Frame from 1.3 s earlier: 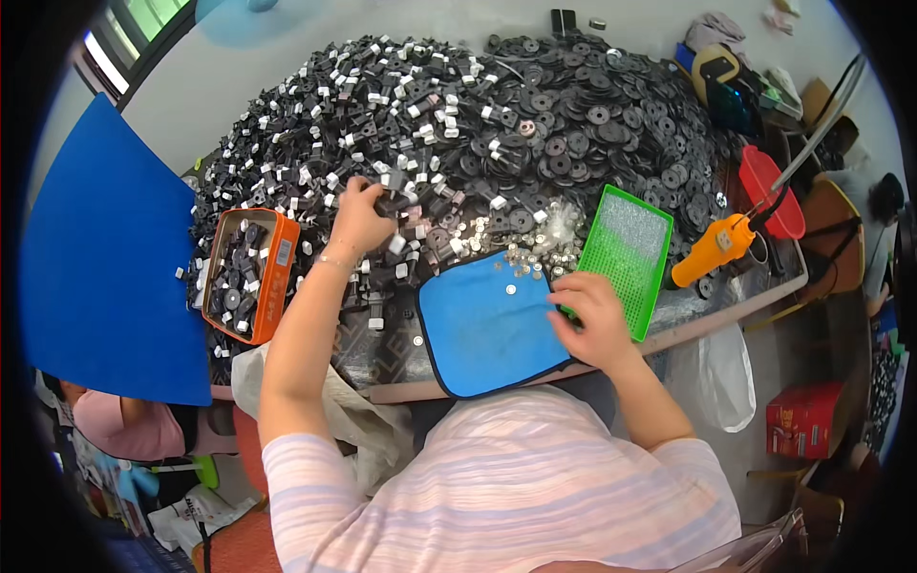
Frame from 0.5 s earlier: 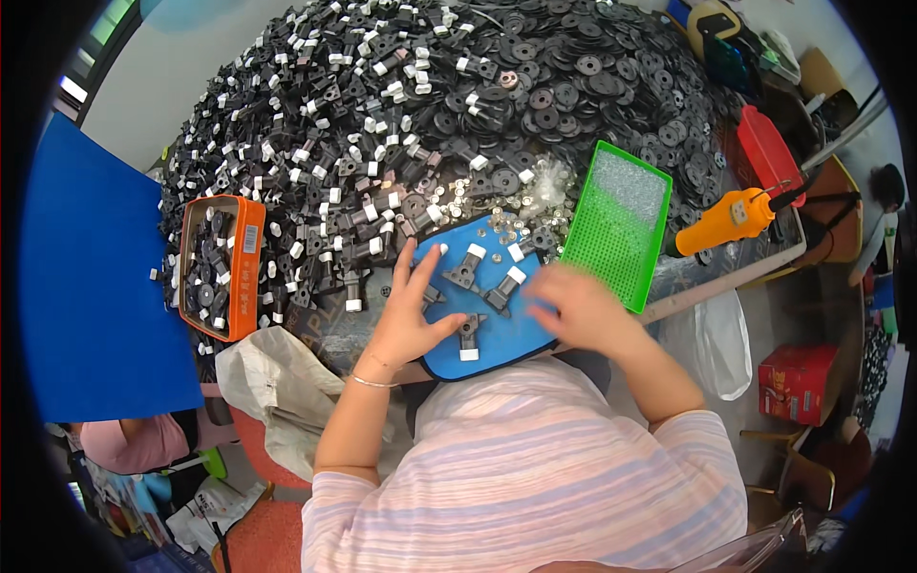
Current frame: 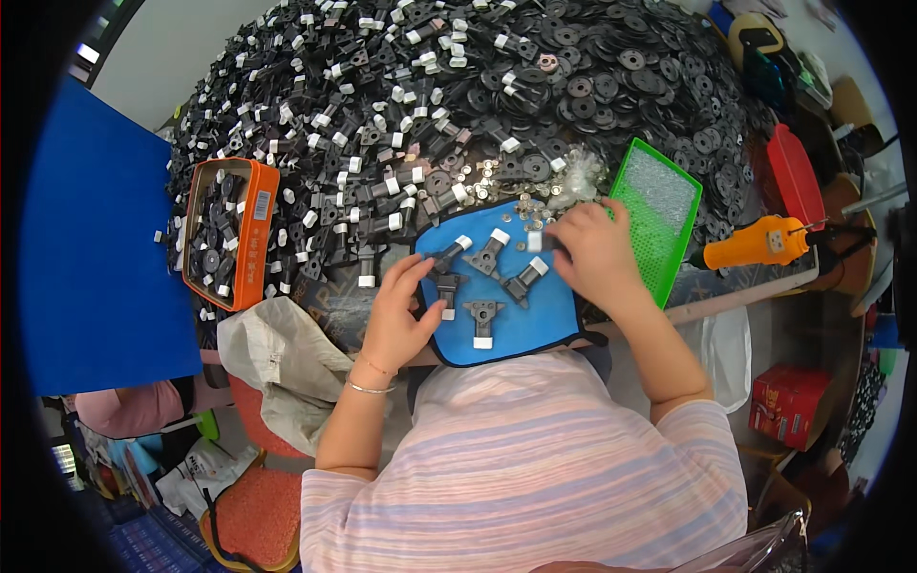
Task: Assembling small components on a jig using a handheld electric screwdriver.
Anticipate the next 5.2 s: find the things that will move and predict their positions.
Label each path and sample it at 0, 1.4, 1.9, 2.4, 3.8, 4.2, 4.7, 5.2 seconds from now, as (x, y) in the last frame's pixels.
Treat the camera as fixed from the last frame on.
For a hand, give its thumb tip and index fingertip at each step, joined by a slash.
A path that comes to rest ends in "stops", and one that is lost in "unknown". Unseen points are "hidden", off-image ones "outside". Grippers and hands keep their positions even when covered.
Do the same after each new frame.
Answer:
black bracket with white tip: (447, 294) (447, 294) (447, 294) (447, 294) (447, 294) (433, 300) (443, 300) (434, 307)
black bracket with white tip: (546, 242) (539, 318) stops
left hand: (438, 305)/(432, 261) (463, 284)/(457, 267) (451, 286)/(446, 270) (454, 268)/(430, 235) (457, 269)/(434, 234) (455, 308)/(433, 283) (450, 321)/(446, 297) (447, 317)/(440, 298)
right hand: (563, 253)/(552, 236) (494, 260)/(488, 250) (493, 262)/(482, 238) (459, 251)/(450, 227) (460, 255)/(450, 230) (458, 278)/(447, 252) (479, 271)/(473, 243) (459, 300)/(448, 277)

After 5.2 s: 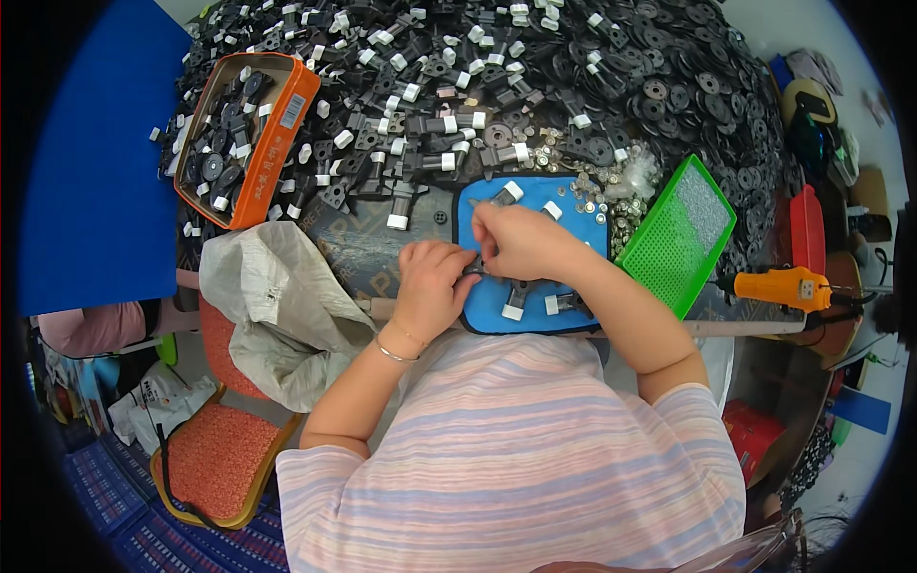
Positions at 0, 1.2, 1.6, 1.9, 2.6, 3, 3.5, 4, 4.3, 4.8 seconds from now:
right hand: (492, 264)/(486, 236) (581, 207)/(582, 191) (581, 210)/(581, 195) (546, 270)/(550, 245) (557, 257)/(555, 236) (582, 269)/(577, 245) (587, 232)/(592, 228) (568, 197)/(566, 185) (580, 246)/(583, 224) (577, 256)/(582, 231)

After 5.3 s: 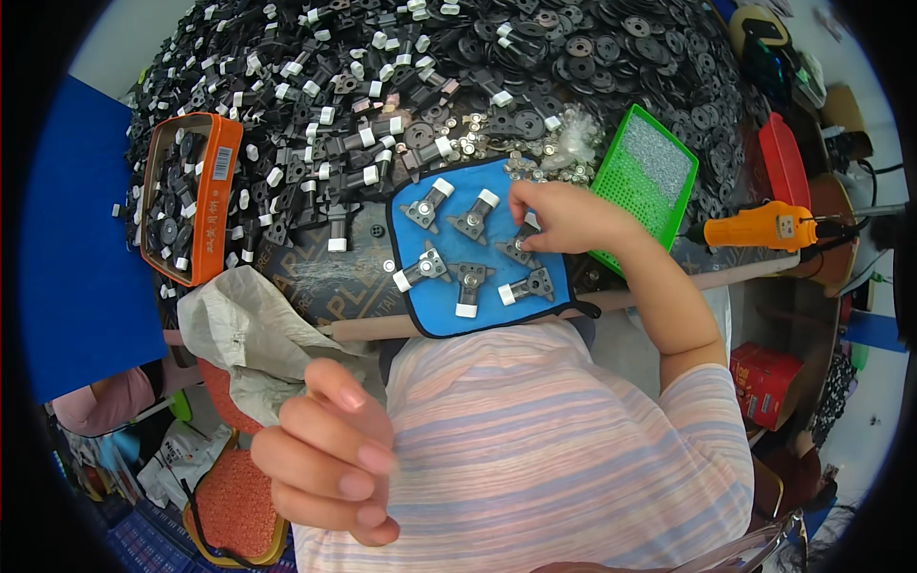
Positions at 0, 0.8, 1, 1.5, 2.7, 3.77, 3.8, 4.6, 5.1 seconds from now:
black bracket with white tip: (527, 286) (527, 286) (527, 286) (527, 286) (522, 288) (541, 268) (542, 265) (547, 257) (547, 257)
black bracket with white tip: (337, 228) (337, 228) (337, 228) (337, 228) (337, 228) (337, 228) (337, 228) (334, 230) (494, 300)
left hand: (419, 530)/(375, 519) (399, 519)/(361, 503) (404, 515)/(368, 500) (492, 348)/(483, 325) (516, 304)/(508, 287) (533, 297)/(520, 291) (535, 293)/(524, 289) (343, 246)/(326, 236) (471, 306)/(467, 292)
right hand: (528, 244)/(522, 214) (529, 193)/(531, 176) (521, 178)/(523, 167) (522, 180)/(522, 167) (534, 281)/(535, 269) (562, 251)/(576, 231) (562, 249)/(577, 230) (564, 309)/(572, 299) (560, 310)/(573, 302)

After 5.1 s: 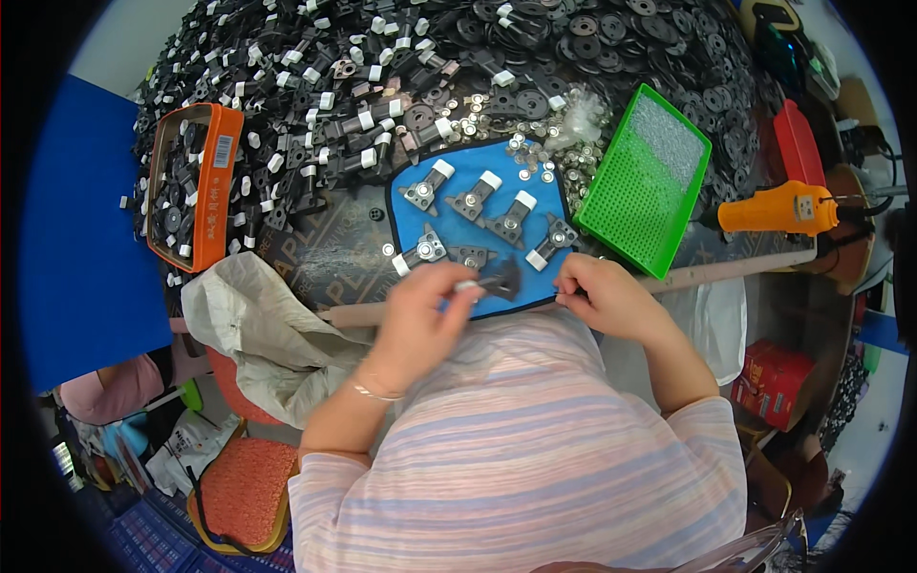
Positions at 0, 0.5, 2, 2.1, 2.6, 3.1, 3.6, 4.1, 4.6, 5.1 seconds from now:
black bracket with white tip: (491, 284) (517, 278) (516, 272) stops
black plastic disc: (532, 103) (532, 103) (532, 103) (532, 103) (531, 100) (527, 204) (512, 222) stops
black plastic disc: (420, 117) (420, 117) (420, 117) (420, 117) (420, 117) (421, 112) (419, 151) (403, 175) (403, 180) (404, 185)
left hand: (470, 291)/(466, 276) (510, 302)/(501, 279) (506, 293)/(498, 266) (506, 295)/(497, 265) (417, 189)/(411, 171) (418, 114)/(410, 107) (407, 149)/(397, 147) (391, 173)/(384, 173) unknown
right hand: (565, 298)/(578, 288) (559, 294)/(576, 284) (528, 239)/(532, 213) (535, 182)/(537, 157) (548, 115)/(527, 92) (535, 190)/(532, 181) (521, 212)/(514, 198) (537, 220)/(524, 192) (522, 243)/(518, 204) (516, 247)/(510, 202)

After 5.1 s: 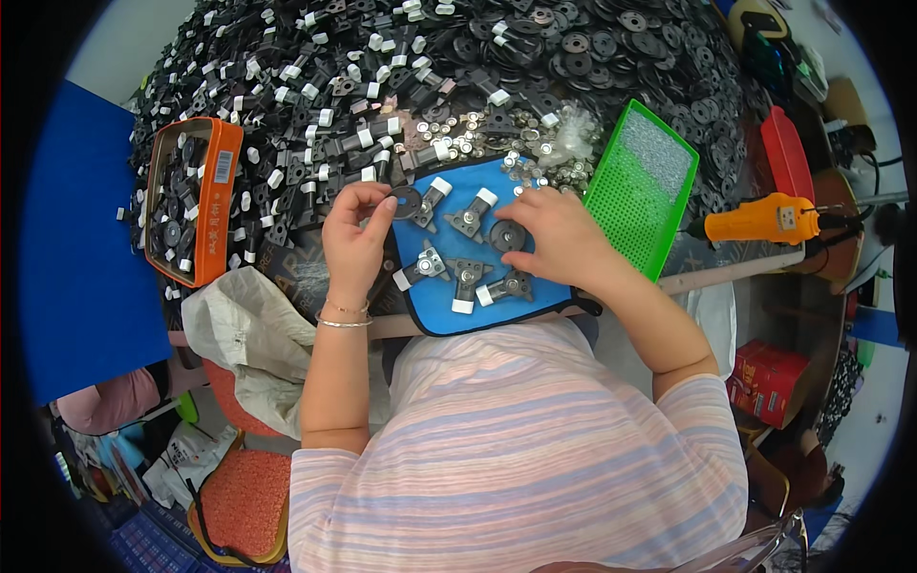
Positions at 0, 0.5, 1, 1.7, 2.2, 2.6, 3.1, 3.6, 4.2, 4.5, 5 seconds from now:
orange electric screwdriver: (761, 221) (761, 221) (761, 221) (766, 222) (749, 205) (731, 192) (745, 206) (618, 196) (640, 194) (753, 206) (731, 189)
black plastic disc: (404, 203) (408, 205) (471, 224) hidden hidden hidden hidden hidden hidden (496, 233) (542, 248)
left hand: (390, 201)/(384, 199) (395, 203)/(389, 201) (458, 221)/(451, 217) (484, 218)/(480, 198) (499, 260)/(498, 221) (502, 258)/(500, 222) (503, 258)/(502, 225) (507, 256)/(502, 234) (504, 258)/(503, 230) (496, 247)/(507, 199) (532, 242)/(536, 230)
right hand: (512, 261)/(506, 218) (517, 259)/(513, 220) (519, 242)/(515, 193) (731, 215)/(754, 193) (717, 186)/(736, 172) (697, 176)/(709, 163) (710, 193)/(721, 174) (539, 214)/(557, 180) (570, 242)/(572, 191) (722, 204)/(730, 173) (696, 171)/(709, 160)

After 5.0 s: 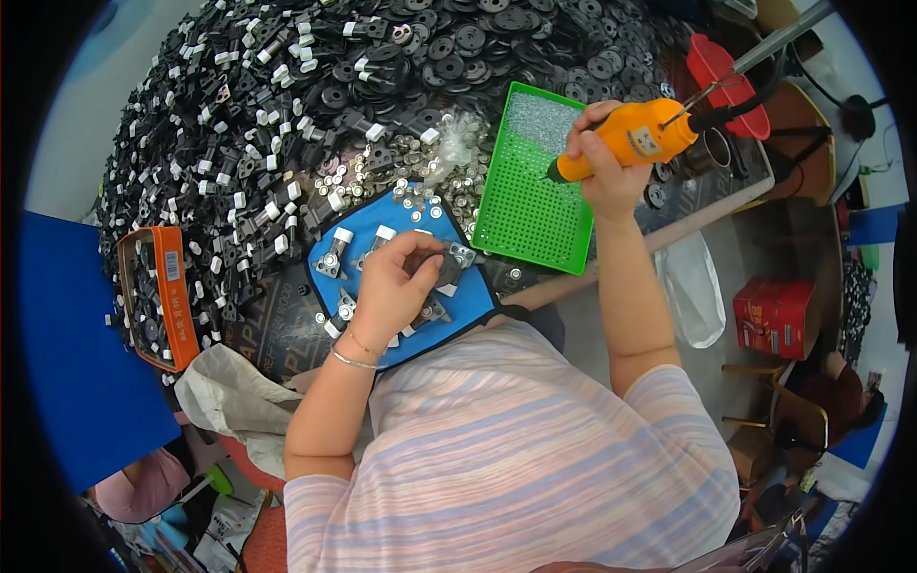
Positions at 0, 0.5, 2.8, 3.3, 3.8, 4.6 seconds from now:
orange electric screwdriver: (628, 140) (627, 142) (544, 228) (549, 232) (534, 231) (625, 128)
black plastic disc: (443, 268) (445, 262) hidden (466, 261) (465, 261) (459, 260)
right hand: (581, 135)/(594, 117) (582, 136)/(595, 119) (471, 256)/(482, 218) (481, 259)/(489, 227) (475, 278)/(472, 242) (576, 126)/(592, 109)

